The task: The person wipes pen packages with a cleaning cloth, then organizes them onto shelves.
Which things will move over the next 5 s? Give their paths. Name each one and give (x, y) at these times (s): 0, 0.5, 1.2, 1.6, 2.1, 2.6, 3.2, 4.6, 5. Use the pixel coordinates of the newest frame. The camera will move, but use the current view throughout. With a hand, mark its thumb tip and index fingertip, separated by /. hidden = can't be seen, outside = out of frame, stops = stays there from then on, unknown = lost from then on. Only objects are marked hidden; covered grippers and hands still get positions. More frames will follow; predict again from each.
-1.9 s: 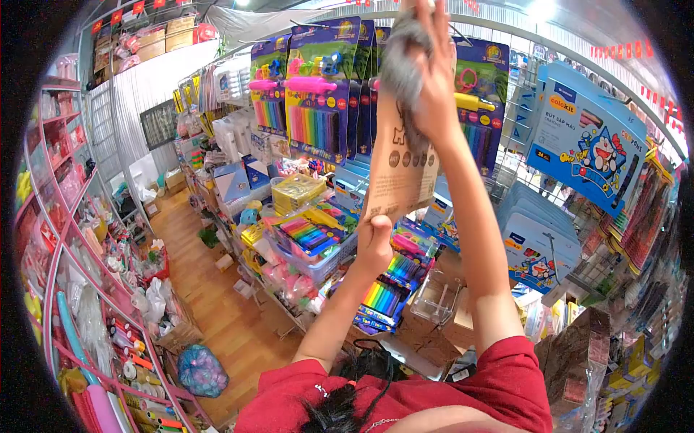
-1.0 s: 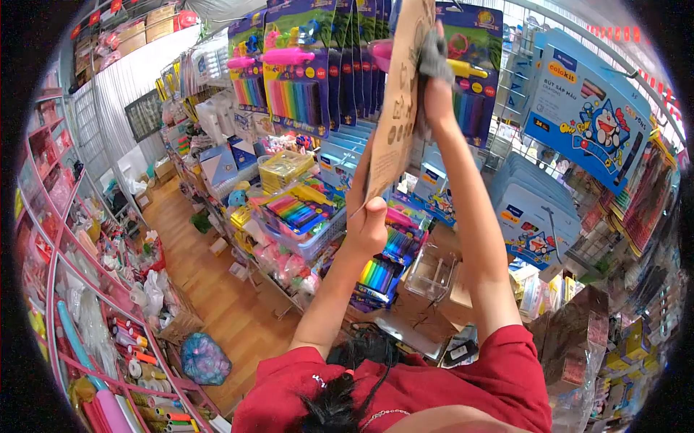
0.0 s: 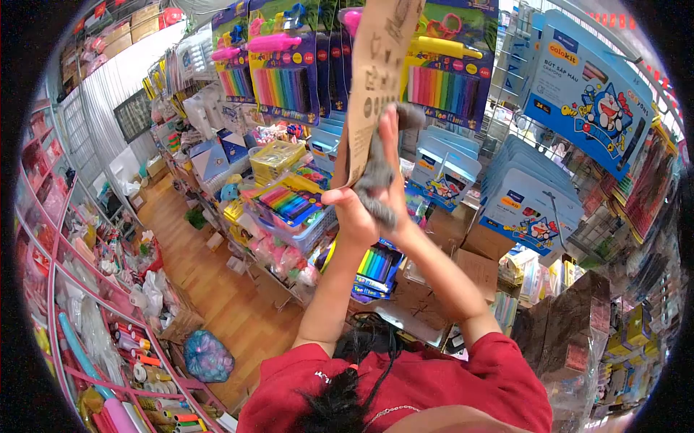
grey cleaning cloth: (378, 168) (434, 15) (385, 21) (352, 159) (396, 214) (495, 243) (516, 259) (526, 283) (529, 289)
rainbow pack with pink roller: (380, 76) (395, 95) (363, 89) (345, 72) (339, 55) (196, 178) (363, 269) (371, 223) (369, 221)
left hand: (303, 192)/(334, 134) (335, 195)/(368, 126) (372, 151)/(369, 139) (336, 145)/(340, 130) (294, 160)/(269, 114) (219, 242)/(199, 230) (331, 300)/(342, 289) (375, 251)/(382, 221) (401, 258)/(401, 233)
right hand: (382, 171)/(381, 102) (385, 10)/outside (364, 1)/outside (341, 164)/(352, 112) (419, 207)/(418, 178) (519, 259)/(511, 226) (542, 275)/(540, 251) (547, 291)/(564, 272) (549, 293)/(564, 277)

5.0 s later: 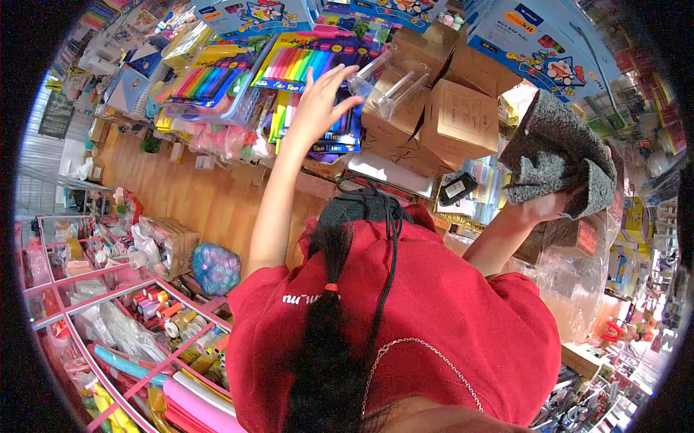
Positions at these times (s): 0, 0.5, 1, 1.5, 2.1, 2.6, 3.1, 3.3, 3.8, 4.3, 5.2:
grey cleaning cloth: (558, 157) (553, 164) (543, 155) (584, 196) (521, 237) (514, 199) (502, 173) (523, 180) (422, 83) (250, 141) (234, 167)
clear plastic box: (390, 82) (396, 102) (380, 109) (453, 137) (519, 196) (496, 171) (487, 186) hidden hidden hidden hidden
left hand: (360, 100)/(354, 67) (351, 119)/(358, 107) (338, 137)/(351, 123) (341, 136)/(346, 122) (467, 205)/(485, 200) (438, 181)/(452, 174) (401, 165)/(410, 156) (391, 135)/(403, 126) (449, 124)/(426, 42) (234, 120)/(211, 67) (210, 154)/(195, 103)
right hand: (590, 177)/(604, 156) (584, 175)/(596, 158) (571, 161)/(580, 149) (600, 208)/(603, 195) (534, 205)/(529, 190) (517, 167)/(513, 174) (501, 153)/(505, 143) (542, 153)/(535, 150) (527, 112)/(423, 72) unknown

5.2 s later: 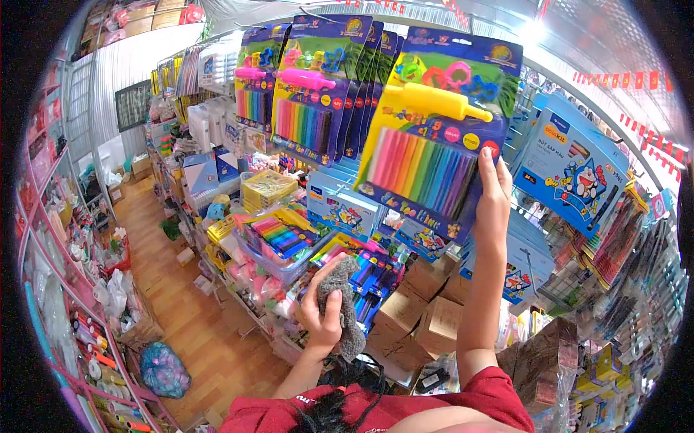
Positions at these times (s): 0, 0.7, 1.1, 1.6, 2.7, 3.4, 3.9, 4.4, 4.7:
grey cleaning cloth: (343, 303) (435, 191) (373, 170) (366, 164) (385, 160) (416, 178) (383, 172) (370, 173) (476, 120)
rainbow pack with yellow roller: (436, 124) (418, 140) (423, 138) (422, 141) (426, 140) (431, 134) (440, 139) stops
left hand: (336, 291)/(335, 262) (459, 221)/(455, 171) (382, 122)/(364, 117) (376, 126)/(371, 115) (396, 177)/(387, 143) (421, 199)/(409, 163) (385, 150)/(375, 126) (363, 147)/(357, 137) (472, 163)/(494, 132)
right hand: (489, 151)/(476, 143) (490, 182)/(457, 159) (471, 177)/(437, 147) (471, 180)/(442, 153) (477, 181)/(448, 155) (483, 177)/(455, 153) (481, 184)/(457, 157) (481, 186)/(460, 160) (484, 175)/(472, 155)

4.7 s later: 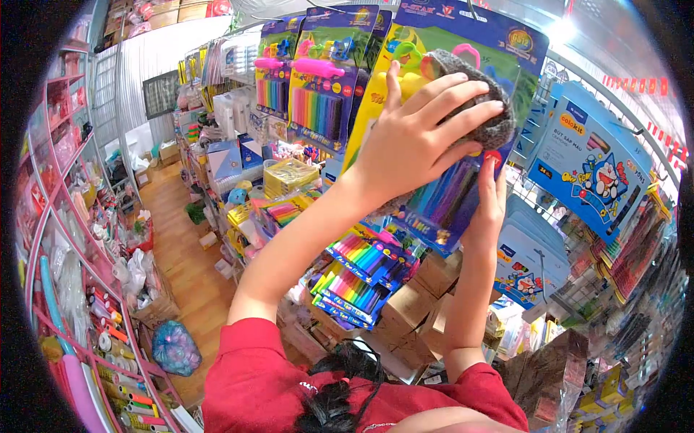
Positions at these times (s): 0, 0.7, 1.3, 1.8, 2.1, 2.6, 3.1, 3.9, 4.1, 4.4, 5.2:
grey cleaning cloth: (474, 100) (409, 104) (423, 85) (428, 77) (468, 85) (449, 75) (439, 66) (395, 119) (410, 161) (395, 144) (419, 240)
left hand: (472, 146)/(493, 111) (405, 100)/(426, 81) (429, 31)/(428, 29) (439, 43)/(451, 30) (491, 66)/(509, 46) (466, 75)/(479, 47) (462, 70)/(470, 38) (400, 118)/(394, 97) (442, 183)/(440, 136) (410, 153)/(399, 117) (419, 247)/(415, 216)
right hand: (489, 161)/(479, 141) (496, 162)/(484, 148) (478, 159)/(477, 142) (465, 160)/(469, 140) (457, 158)/(460, 137) (468, 157)/(461, 155) (469, 156)/(468, 145) (475, 153)/(474, 140) (469, 160)/(464, 139) (458, 155)/(451, 139) (459, 197)/(471, 176)

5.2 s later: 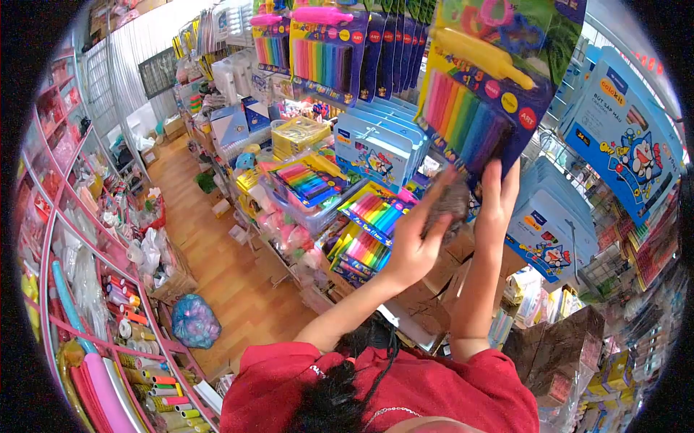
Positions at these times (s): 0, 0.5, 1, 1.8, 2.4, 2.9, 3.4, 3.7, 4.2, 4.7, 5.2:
grey cleaning cloth: (450, 206) (492, 251) (539, 217) (464, 55) (493, 28) outside (427, 102) (489, 9) (461, 6) (450, 150) (494, 39)
rainbow pack with yellow roller: (490, 74) (509, 97) (492, 93) (442, 55) (466, 60) (437, 60) (435, 53) (434, 62) (420, 67) (450, 70) (462, 95)
left hand: (450, 214)/(445, 177) (463, 233)/(477, 182) (480, 191)/(478, 133) (409, 173)/(415, 138) (434, 181)/(417, 118) (397, 162)/(405, 135) (391, 161)/(391, 127) (387, 157)/(402, 134) (381, 163)/(397, 139) (406, 161)/(411, 129) (443, 173)/(433, 117)
right hand: (497, 159)/(507, 135) (501, 272)/(515, 242) (553, 232)/(575, 213) (460, 56)/(466, 11) (490, 29)/(485, 13) outside (402, 117)/(399, 47) (487, 7)/outside (436, 1)/outside (421, 173)/(425, 121) (487, 38)/(473, 25)

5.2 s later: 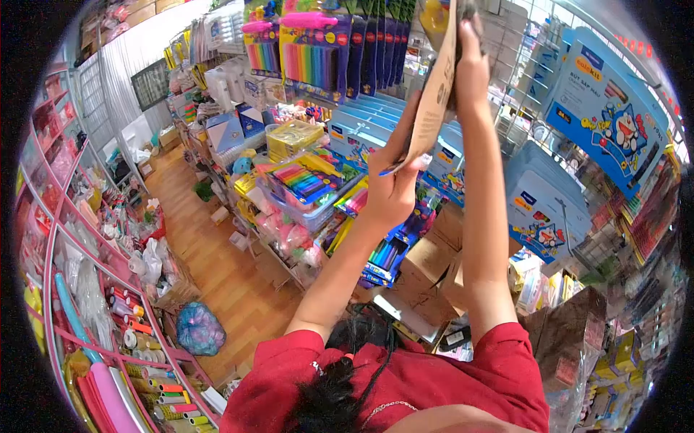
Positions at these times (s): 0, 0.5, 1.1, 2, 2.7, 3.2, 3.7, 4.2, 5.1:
grey cleaning cloth: (468, 30) (406, 222) (521, 317) hidden hidden hidden hidden hidden hidden
rainbow pack with pink roller: (374, 206) (374, 206) (374, 206) (374, 206) (374, 206) (374, 206) (374, 206) (374, 206) (371, 224)
rainbow pack with yellow roller: (436, 81) (406, 129) (406, 129) (471, 62) (459, 51) (472, 53) (467, 76) hidden hidden
left hand: (424, 152)/(412, 104) (407, 152)/(403, 154) (422, 159)/(396, 123) (446, 178)/(451, 118) (439, 158)/(477, 119) (457, 117)/(489, 93) (458, 113)/(486, 95) (381, 207)/(377, 180) (353, 239)/(370, 223)
right hand: (460, 30)/(448, 19) (402, 210)/(405, 183) (522, 307)/(535, 298) (520, 234)/(516, 198) (486, 106)/(494, 86) (498, 86)/(502, 80) (481, 129)/(510, 107) (466, 265)/(465, 258) (413, 250)/(402, 248)

